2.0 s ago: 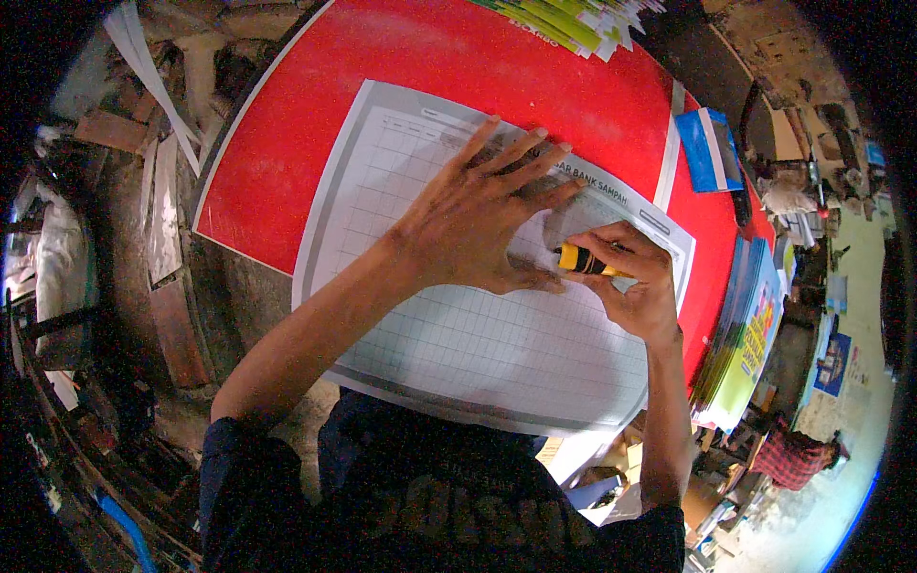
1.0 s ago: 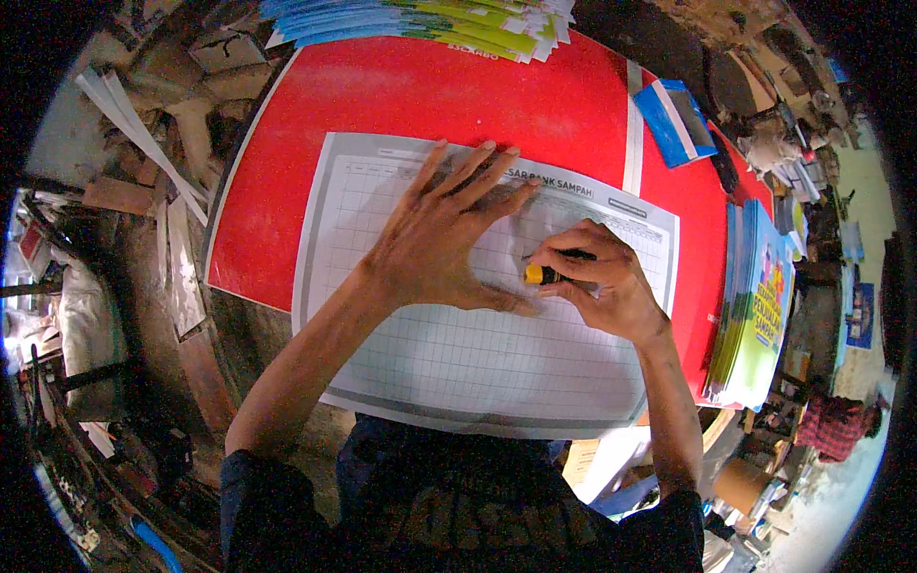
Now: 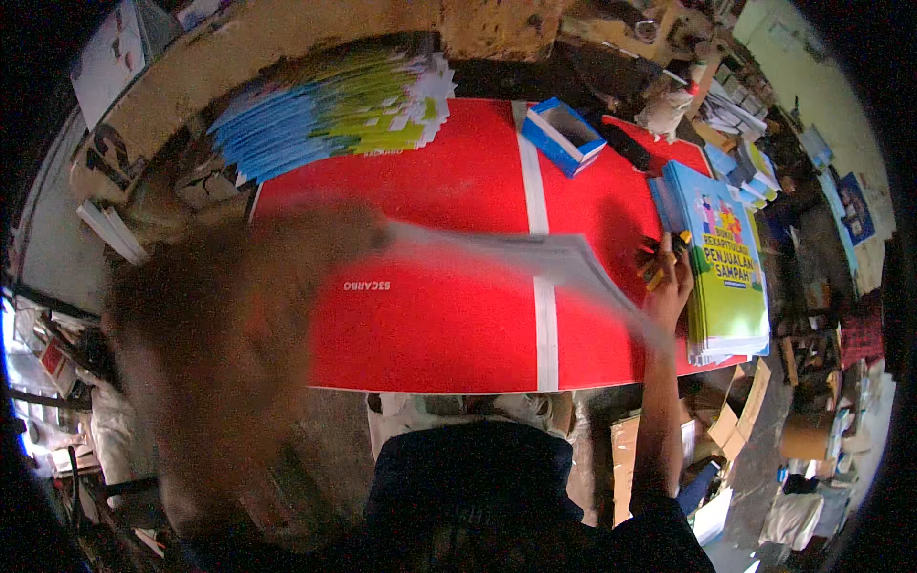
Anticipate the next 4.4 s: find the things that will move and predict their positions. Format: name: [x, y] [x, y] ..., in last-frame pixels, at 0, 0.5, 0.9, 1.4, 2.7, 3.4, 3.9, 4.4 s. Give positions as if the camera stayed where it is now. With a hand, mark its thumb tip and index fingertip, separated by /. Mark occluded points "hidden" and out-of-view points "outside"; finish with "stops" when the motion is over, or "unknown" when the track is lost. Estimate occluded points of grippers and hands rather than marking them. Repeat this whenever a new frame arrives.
yellow and black staple remover: [659, 264] [657, 260] [577, 269] [498, 307] [495, 305] [538, 270] [549, 264] [549, 264]
blue and green ledger booklet: [509, 265] [460, 300] [474, 348] [474, 350] stops
left hand: [344, 291]/[352, 228] [405, 202]/[404, 195] [472, 323]/[460, 232] [477, 346]/[471, 253] [483, 359]/[467, 256] [478, 360]/[464, 253] [470, 368]/[465, 252] [476, 375]/[467, 257]
right hand: [663, 247]/[660, 234] [677, 240]/[661, 231] [566, 288]/[566, 253] [516, 323]/[495, 291] [494, 332]/[490, 292] [535, 283]/[539, 244] [478, 326]/[474, 286] [483, 324]/[487, 318]

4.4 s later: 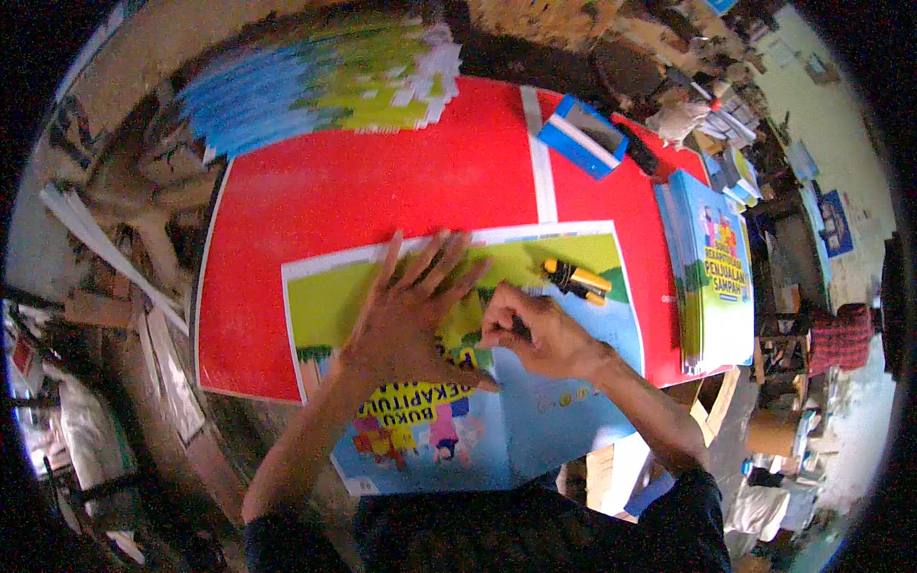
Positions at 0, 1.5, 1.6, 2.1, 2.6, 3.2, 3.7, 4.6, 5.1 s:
yellow and black staple remover: [576, 281] [555, 337] [528, 356] [526, 354] [521, 361] [520, 342] [578, 302] [579, 311] [579, 311]
blue and green ledger booklet: [476, 361] [470, 312] stops
left hand: [485, 387]/[481, 260] [504, 395]/[496, 293] [507, 397]/[495, 296] [512, 397]/[496, 297] [514, 397]/[497, 295] [513, 400]/[497, 298] [514, 400]/[500, 295] [495, 405]/[489, 294] [504, 402]/[497, 297]
right hand: [492, 332]/[499, 327] [541, 362]/[531, 321] [529, 378]/[512, 342] [527, 369]/[511, 340] [527, 365]/[510, 361] [508, 363]/[509, 331] [556, 320]/[561, 284] [494, 366]/[479, 343] [608, 129]/[617, 118]

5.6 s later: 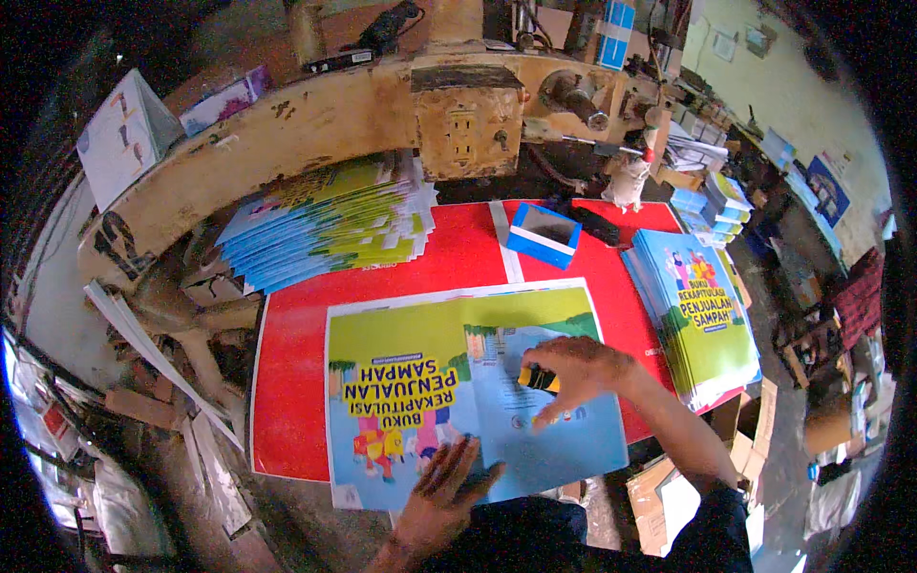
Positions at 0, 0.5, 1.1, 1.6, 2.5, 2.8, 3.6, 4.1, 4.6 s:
yellow and black staple remover: [545, 380] [610, 308] [625, 314] stops
blue and green ledger booklet: [473, 398] [414, 429] [411, 428] [258, 213] [325, 217] stops
blue and green ledger booklet: hidden hidden hidden hidden hidden hidden hidden [555, 307] [450, 405]
small bunch of blue and green booklets: [698, 311] [698, 311] [698, 311] [698, 311] [698, 311] [698, 311] [735, 292] [551, 321] [445, 409]
left hand: [462, 496]/[499, 467] [361, 534]/[365, 485] [422, 482]/[344, 412] [228, 254]/[236, 211] [419, 263]/[396, 245] [449, 305]/[442, 302] [457, 314]/[456, 310] [515, 459]/[477, 420] [391, 399]/[336, 371]
right hand: [540, 421]/[533, 374] [591, 308]/[602, 288] [444, 402]/[448, 343] [550, 367]/[557, 359] [536, 389]/[543, 376] [667, 362]/[680, 349] [783, 317]/[787, 308] [786, 424]/[796, 395] [535, 467]/[534, 452]

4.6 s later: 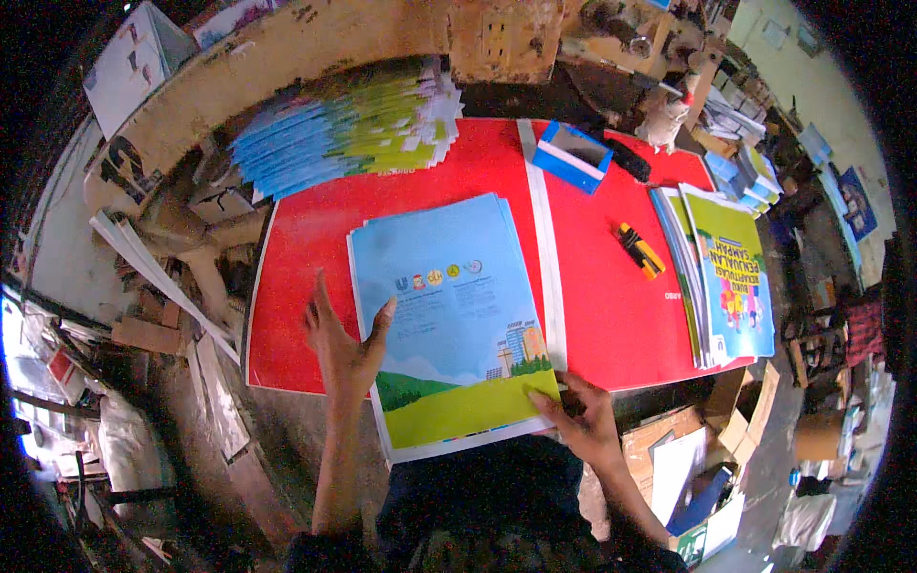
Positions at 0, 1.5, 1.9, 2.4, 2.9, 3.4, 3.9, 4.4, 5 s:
yellow and black staple remover: [640, 251] [640, 251] [640, 251] [640, 251] [627, 241] [414, 279] [401, 294] [403, 289] [405, 272]
blue and green ledger booklet: [451, 327] [497, 347] [499, 342] [452, 337] [452, 337] [454, 346] stops
small bunch of blue and green booklets: [446, 329] [434, 219] stops
left hand: [390, 315]/[333, 284] [468, 408]/[454, 360] [397, 378]/[388, 348] [300, 343]/[293, 330] [455, 322]/[422, 240] [490, 346]/[431, 250] [495, 344]/[440, 245] unknown
right hand: [535, 401]/[535, 385] [471, 425]/[490, 384] [589, 379]/[603, 317] [608, 314]/[603, 292] [632, 247]/[642, 226] [499, 307]/[488, 269] [506, 296]/[481, 272] [499, 298]/[480, 268] [479, 290]/[480, 268]

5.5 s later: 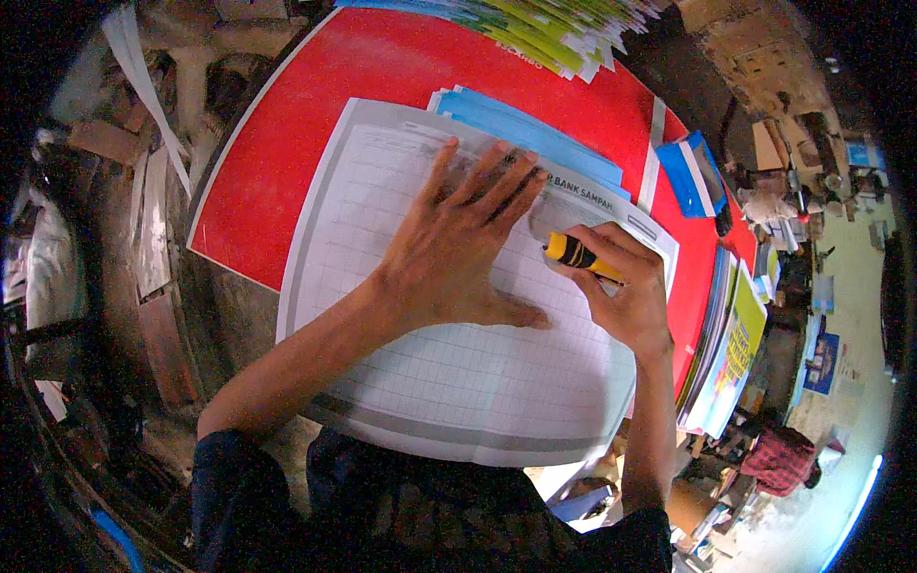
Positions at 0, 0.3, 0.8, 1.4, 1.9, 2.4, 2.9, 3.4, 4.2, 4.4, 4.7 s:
yellow and black staple remover: [579, 256] [582, 256] [611, 276] [620, 280] [690, 295] [588, 402] [571, 368] [581, 388] [544, 391] [543, 409] [538, 405]
right hand: [569, 274]/[569, 231] [566, 276]/[565, 234] [557, 269]/[561, 228] [566, 280]/[557, 249] [632, 262]/[635, 230] [550, 362]/[548, 321] [549, 351]/[547, 316] [543, 342]/[553, 312] [557, 363]/[546, 331] [556, 363]/[537, 339] [552, 364]/[559, 319]

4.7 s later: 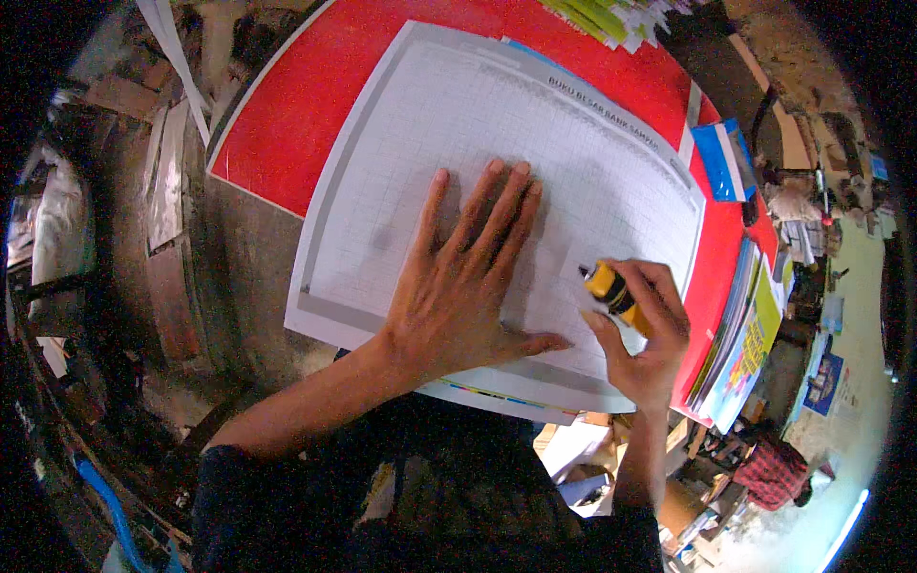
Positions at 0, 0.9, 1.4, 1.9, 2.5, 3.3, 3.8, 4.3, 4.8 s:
yellow and black staple remover: [615, 295] [573, 314] [594, 306] [600, 319] [570, 314] [591, 312] [604, 306] [593, 313] [579, 312]
right hand: [577, 323]/[589, 272] [573, 329]/[569, 287] [573, 323]/[575, 281] [580, 335]/[588, 289] [565, 329]/[562, 288] [571, 331]/[577, 288] [580, 324]/[587, 283] [571, 329]/[580, 285] [573, 327]/[576, 285]

